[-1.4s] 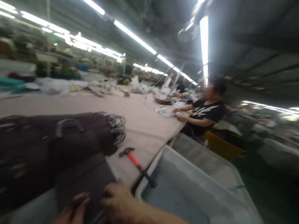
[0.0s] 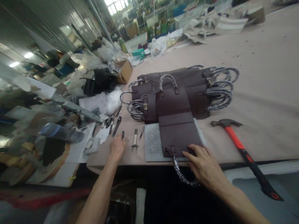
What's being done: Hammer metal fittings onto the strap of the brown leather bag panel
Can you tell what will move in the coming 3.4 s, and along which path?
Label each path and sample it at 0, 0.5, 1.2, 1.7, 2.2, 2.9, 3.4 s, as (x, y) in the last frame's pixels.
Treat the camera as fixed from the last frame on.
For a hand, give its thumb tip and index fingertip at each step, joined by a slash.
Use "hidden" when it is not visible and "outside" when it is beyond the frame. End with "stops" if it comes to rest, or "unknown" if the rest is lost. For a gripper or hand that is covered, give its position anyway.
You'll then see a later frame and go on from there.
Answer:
red and black claw hammer: (244, 154) (244, 154) (244, 154) (244, 154) (244, 154) (246, 168) (285, 159)
thin round metal punch: (142, 133) (142, 129) (169, 141) (181, 142) (189, 146) (185, 150) (183, 149)
left hand: (125, 138)/(123, 136) (143, 132)/(143, 132) (168, 136)/(166, 133) (177, 141)/(177, 141) (182, 146)/(184, 147) (183, 147)/(186, 148) (183, 148)/(186, 148)
right hand: (190, 159)/(182, 152) (190, 160)/(182, 152) (188, 162)/(182, 153) (189, 163)/(182, 153) (190, 163)/(183, 154) (235, 150)/(236, 156) (251, 169)/(251, 180)

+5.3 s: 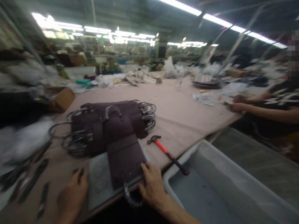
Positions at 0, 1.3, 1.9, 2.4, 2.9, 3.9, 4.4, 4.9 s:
brown leather bag panel with handles: (122, 146) outside outside hidden hidden hidden hidden hidden
brown leather bag panel with metal clasp: (99, 137) (99, 137) (99, 137) (99, 137) (99, 137) (120, 127) (110, 130) (111, 150)
thin round metal punch: (80, 174) (80, 184) stops
left hand: (91, 169)/(90, 165) outside unknown

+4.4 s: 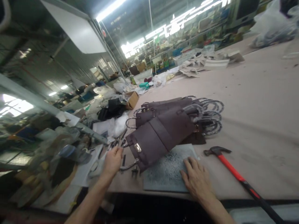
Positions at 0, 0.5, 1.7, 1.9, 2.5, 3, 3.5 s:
brown leather bag panel with metal clasp: (159, 136) (163, 149) (170, 146) stops
two-pronged steel punch: (135, 171) (135, 171) (135, 163) (136, 161) (141, 163) (151, 172) (151, 173)
left hand: (124, 149)/(125, 155) (168, 196)/(169, 201) (134, 167)/(134, 170) (137, 166)/(134, 168) (145, 166)/(143, 162) (157, 173)/(156, 171) (158, 173)/(157, 171)
right hand: (184, 169)/(185, 161) (195, 168)/(190, 160) (174, 177)/(174, 168) stops

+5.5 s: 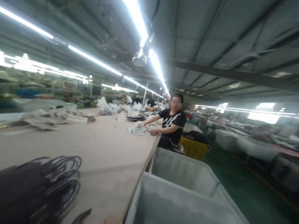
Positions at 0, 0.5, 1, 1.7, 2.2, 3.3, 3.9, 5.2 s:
red and black claw hammer: (82, 217) outside outside hidden outside outside stops
right hand: (112, 201)/(114, 192) (134, 180)/(132, 170) outside unknown

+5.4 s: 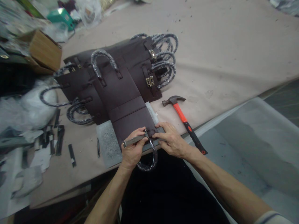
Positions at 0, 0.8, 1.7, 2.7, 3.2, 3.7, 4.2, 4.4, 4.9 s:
two-pronged steel punch: (135, 140) (135, 139) (135, 136) (135, 128) (137, 125) (136, 128) (136, 127) (136, 127) (139, 130)
left hand: (145, 137)/(144, 134) (145, 137)/(144, 134) (145, 135)/(144, 132) (145, 131)/(145, 128) (146, 129)/(146, 126) (144, 132)/(145, 129) (144, 131)/(145, 128) (144, 131)/(145, 128) (146, 132)/(146, 130)
right hand: (162, 141)/(152, 137) (162, 143)/(153, 138) (161, 135)/(153, 132) (164, 143)/(152, 139) (165, 144)/(151, 136) (167, 141)/(152, 137) (167, 140)/(152, 138) (166, 141)/(152, 138) (170, 145)/(152, 137)

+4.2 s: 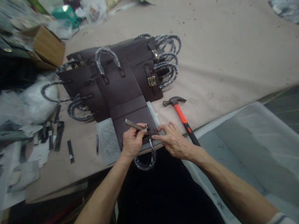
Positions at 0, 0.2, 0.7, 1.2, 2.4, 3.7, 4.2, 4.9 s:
red and black claw hammer: (186, 124) (186, 124) (186, 124) (186, 124) (194, 133) (205, 130) (190, 126) (190, 126)
two-pronged steel punch: (136, 126) (136, 125) (139, 128) (143, 133) (149, 130) (151, 128) (148, 130) (77, 142)
left hand: (144, 130)/(145, 127) (144, 130)/(145, 127) (146, 131)/(146, 129) (148, 133)/(149, 130) (151, 133)/(153, 130) (151, 133)/(154, 130) (153, 134)/(154, 131) (82, 148)/(82, 154)
right hand: (166, 140)/(152, 137) (166, 140)/(151, 137) (169, 145)/(152, 136) (168, 143)/(152, 137) (187, 125)/(187, 132) (198, 130)/(205, 140) (156, 138)/(152, 130) (150, 134)/(148, 134)

